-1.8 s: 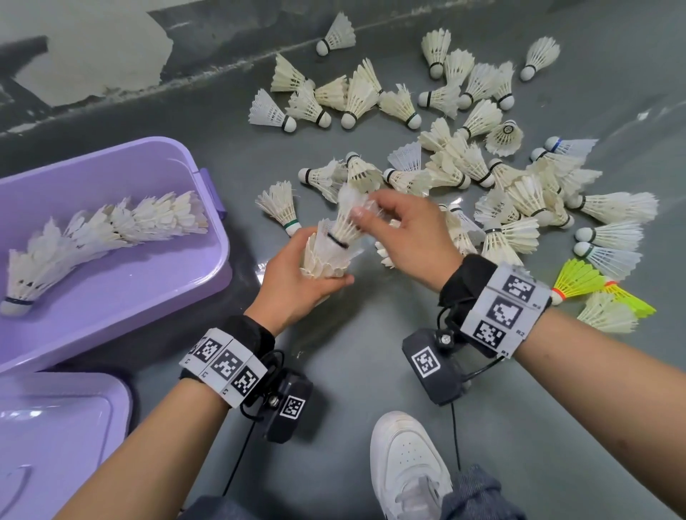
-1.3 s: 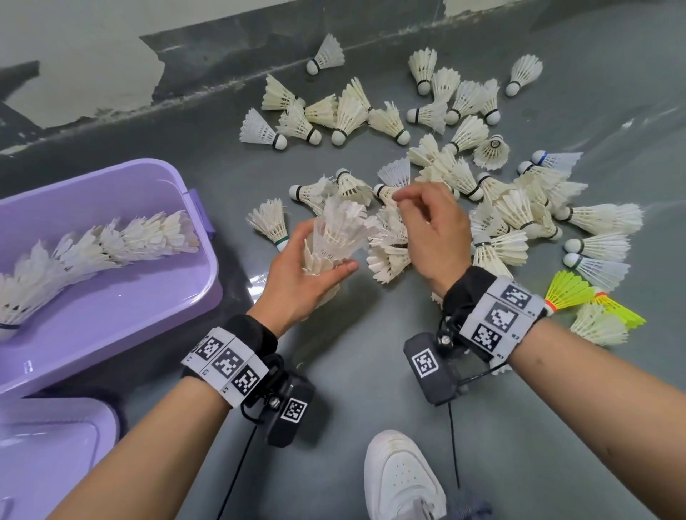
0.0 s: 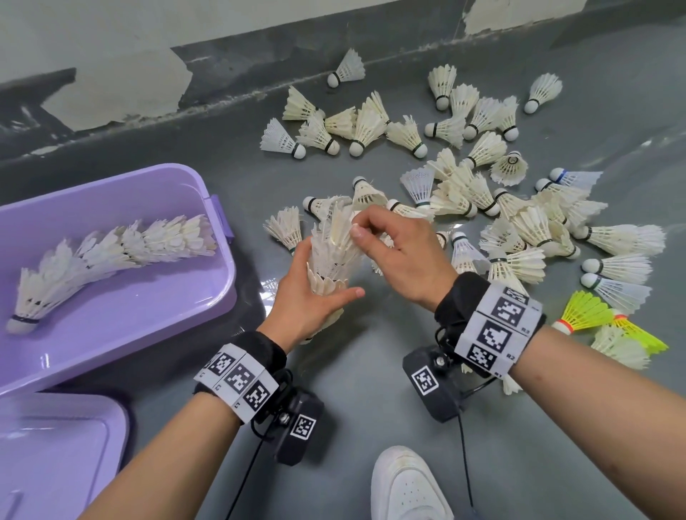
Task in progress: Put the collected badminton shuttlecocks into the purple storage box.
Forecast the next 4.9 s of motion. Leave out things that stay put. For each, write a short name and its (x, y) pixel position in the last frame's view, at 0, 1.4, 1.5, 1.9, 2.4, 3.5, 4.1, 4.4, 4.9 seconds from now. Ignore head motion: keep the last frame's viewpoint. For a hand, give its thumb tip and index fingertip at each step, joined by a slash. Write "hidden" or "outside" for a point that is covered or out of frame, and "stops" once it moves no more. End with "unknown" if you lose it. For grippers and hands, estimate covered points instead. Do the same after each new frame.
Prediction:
stack of white shuttlecocks: (331, 261) (317, 242) (321, 242) (322, 246) (320, 228) (321, 235) (344, 225) (338, 215) (344, 217)
white feather shuttlecock: hidden (361, 188) (350, 202) hidden hidden hidden hidden hidden hidden
cream feather shuttlecock: hidden hidden hidden hidden hidden (371, 170) (367, 185) hidden hidden
left hand: (362, 288)/(331, 247) (333, 275)/(311, 242) (339, 282)/(313, 244) (347, 279)/(327, 248) (337, 264)/(312, 240) (336, 269)/(312, 236) (355, 266)/(334, 229) (345, 260)/(329, 235) (350, 258)/(332, 233)
right hand: (355, 229)/(357, 241) (362, 189)/(360, 194) (351, 199)/(344, 207) (328, 209)/(334, 214) (375, 166)/(371, 157) (396, 166)/(399, 141) (394, 146)/(375, 152) (423, 186)/(422, 175) (455, 261)/(458, 239)

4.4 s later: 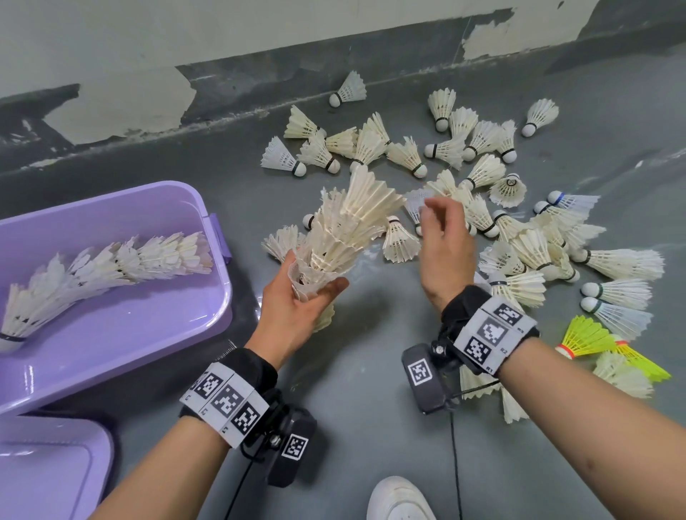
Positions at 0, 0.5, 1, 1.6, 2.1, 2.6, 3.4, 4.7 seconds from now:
stack of white shuttlecocks: (338, 238) (343, 239) (345, 242) (340, 241) (338, 241) (334, 243) (277, 185) (155, 286)
bluish-white plastic shuttlecock: (460, 267) (460, 268) (448, 263) (423, 217) (352, 268) stops
white feather shuttlecock: hidden hidden hidden hidden (413, 240) (402, 171) (330, 131) hidden
left hand: (344, 283)/(328, 258) (349, 281)/(332, 256) (352, 284)/(333, 252) (344, 286)/(327, 254) (341, 286)/(324, 256) (340, 283)/(323, 255) (266, 238)/(229, 186) (131, 323)/(99, 273)
right hand: (424, 210)/(423, 198) (454, 284)/(457, 261) (444, 278)/(458, 255) (428, 225)/(449, 225) (400, 242)/(429, 225) (425, 144)/(417, 151) (361, 85)/(342, 122) (178, 289)/(178, 267)

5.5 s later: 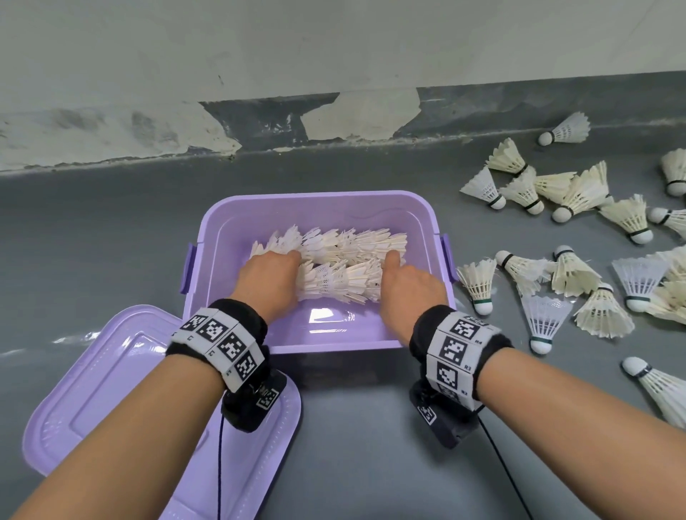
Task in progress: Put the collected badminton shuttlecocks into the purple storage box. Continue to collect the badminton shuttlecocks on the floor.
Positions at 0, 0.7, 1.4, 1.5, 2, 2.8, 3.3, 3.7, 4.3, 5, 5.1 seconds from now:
stack of white shuttlecocks: hidden hidden hidden hidden hidden hidden hidden (587, 304) (563, 307) (610, 323) (615, 328)
white shuttlecock with green band: (478, 284) (478, 284) (476, 276) (477, 280) (565, 242) (551, 287) (560, 308) hidden hidden hidden hidden
bluish-white plastic shuttlecock: (544, 322) (544, 322) (544, 322) (544, 322) (544, 322) (548, 327) (606, 277) (592, 300) hidden hidden hidden
left hand: (293, 287)/(291, 270) (319, 302)/(305, 274) (478, 266)/(468, 263) (480, 267)/(471, 265) (577, 295)/(540, 222) (593, 315)/(544, 273) (584, 337)/(558, 287) (614, 332)/(593, 290) (573, 334)/(574, 285) (650, 367)/(632, 300) (667, 368)/(641, 309)
right hand: (395, 293)/(390, 264) (378, 285)/(391, 297) (473, 282)/(474, 253) (472, 285)/(476, 267) (576, 244)/(575, 245) (553, 319)/(548, 302) (623, 281)/(623, 285) (619, 306)/(586, 305) (627, 309)/(617, 294) (641, 308)/(621, 291) (646, 312)/(618, 303)

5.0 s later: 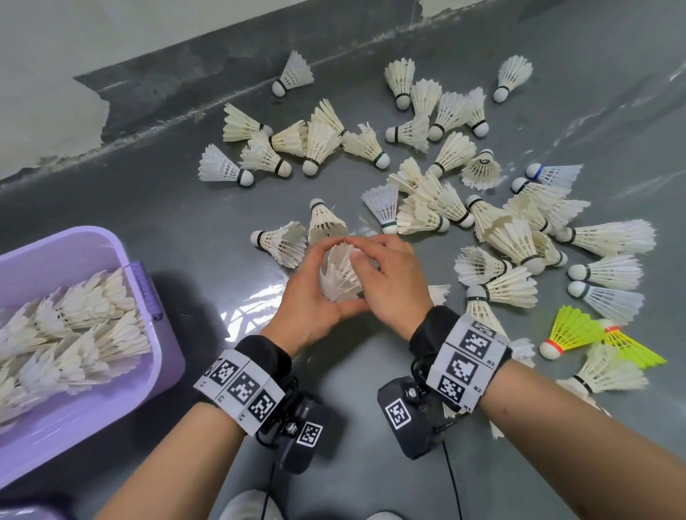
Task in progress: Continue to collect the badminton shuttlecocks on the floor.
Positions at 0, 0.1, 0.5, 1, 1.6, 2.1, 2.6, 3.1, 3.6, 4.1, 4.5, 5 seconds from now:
stack of white shuttlecocks: (339, 274) (343, 278) (362, 285) (367, 304) (377, 317) (412, 337) (396, 336) (392, 331) (408, 335) (419, 345) (409, 342) (404, 342)
white feather shuttlecock: (438, 294) (438, 294) (438, 294) (416, 325) (389, 303) hidden hidden hidden hidden hidden hidden hidden
white feather shuttlecock: (483, 314) (483, 314) (483, 314) (483, 314) (483, 314) (479, 323) (461, 311) (427, 304) (423, 321) hidden hidden hidden
white feather shuttlecock: (462, 392) (462, 392) (462, 392) (462, 392) (462, 392) (462, 392) (462, 392) (462, 392) (462, 392) (462, 390) (455, 377) (474, 323)
left hand: (373, 303)/(348, 245) (377, 302)/(357, 250) (386, 306)/(368, 270) (388, 325)/(371, 287) (408, 339)/(378, 273) (441, 344)/(424, 308) (424, 344)/(407, 287) (418, 358)/(396, 296) (428, 363)/(415, 319) (440, 374)/(430, 325) (428, 368)/(416, 327) (425, 369)/(412, 324)
right hand: (356, 250)/(344, 237) (362, 251)/(350, 247) (432, 275)/(443, 257) (435, 294)/(440, 274) (404, 299)/(395, 279) (489, 333)/(484, 302) (481, 302)/(466, 288) (442, 299)/(429, 285) (461, 305)/(433, 308) (462, 397)/(447, 354) (459, 377)/(434, 343) (481, 307)/(482, 299)

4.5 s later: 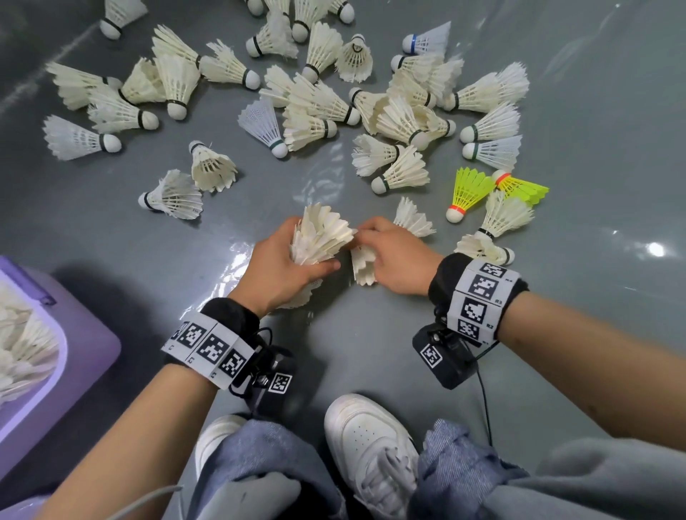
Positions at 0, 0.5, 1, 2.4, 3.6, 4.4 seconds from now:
stack of white shuttlecocks: (315, 247) (305, 245) (314, 239) (303, 226) (354, 230) (203, 191)
white feather shuttlecock: (363, 263) (344, 202) (333, 224) hidden hidden hidden
white feather shuttlecock: (413, 220) (413, 220) (413, 220) (326, 188) hidden hidden
white feather shuttlecock: (405, 269) (405, 269) hidden hidden (414, 252) (247, 138)
left hand: (337, 263)/(318, 231) (334, 265)/(312, 229) (342, 251)/(332, 211) (330, 249)/(312, 216) (360, 255)/(344, 219) (248, 234)/(223, 195)
right hand: (372, 263)/(347, 243) (361, 190)/(352, 180) (334, 202)/(327, 193) (329, 192)/(324, 198) (415, 273)/(428, 248) (287, 165)/(268, 121)

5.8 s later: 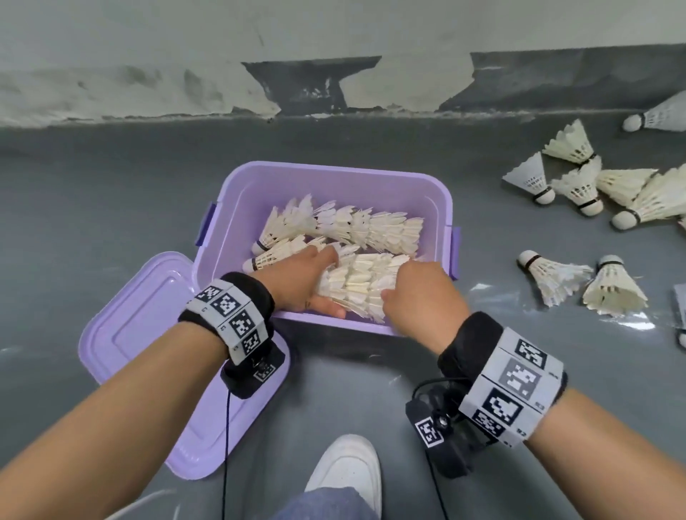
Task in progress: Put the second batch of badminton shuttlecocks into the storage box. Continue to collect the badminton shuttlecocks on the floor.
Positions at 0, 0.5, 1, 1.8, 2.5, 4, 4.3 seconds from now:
stack of white shuttlecocks: (352, 285) (335, 296) (352, 303) stops
white feather shuttlecock: (554, 277) (554, 277) (554, 277) (554, 277) (554, 277) (639, 297) outside
cream feather shuttlecock: (614, 286) (614, 286) (614, 286) (614, 286) (614, 286) outside outside
left hand: (346, 314)/(333, 267) (296, 274)/(321, 271) (349, 298)/(371, 209) (370, 314)/(380, 220) (491, 271)/(472, 250) (634, 327)/(633, 277) outside
right hand: (392, 289)/(405, 299) (387, 297)/(393, 304) (384, 295)/(393, 235) (368, 310)/(400, 233) (497, 321)/(516, 268) outside outside

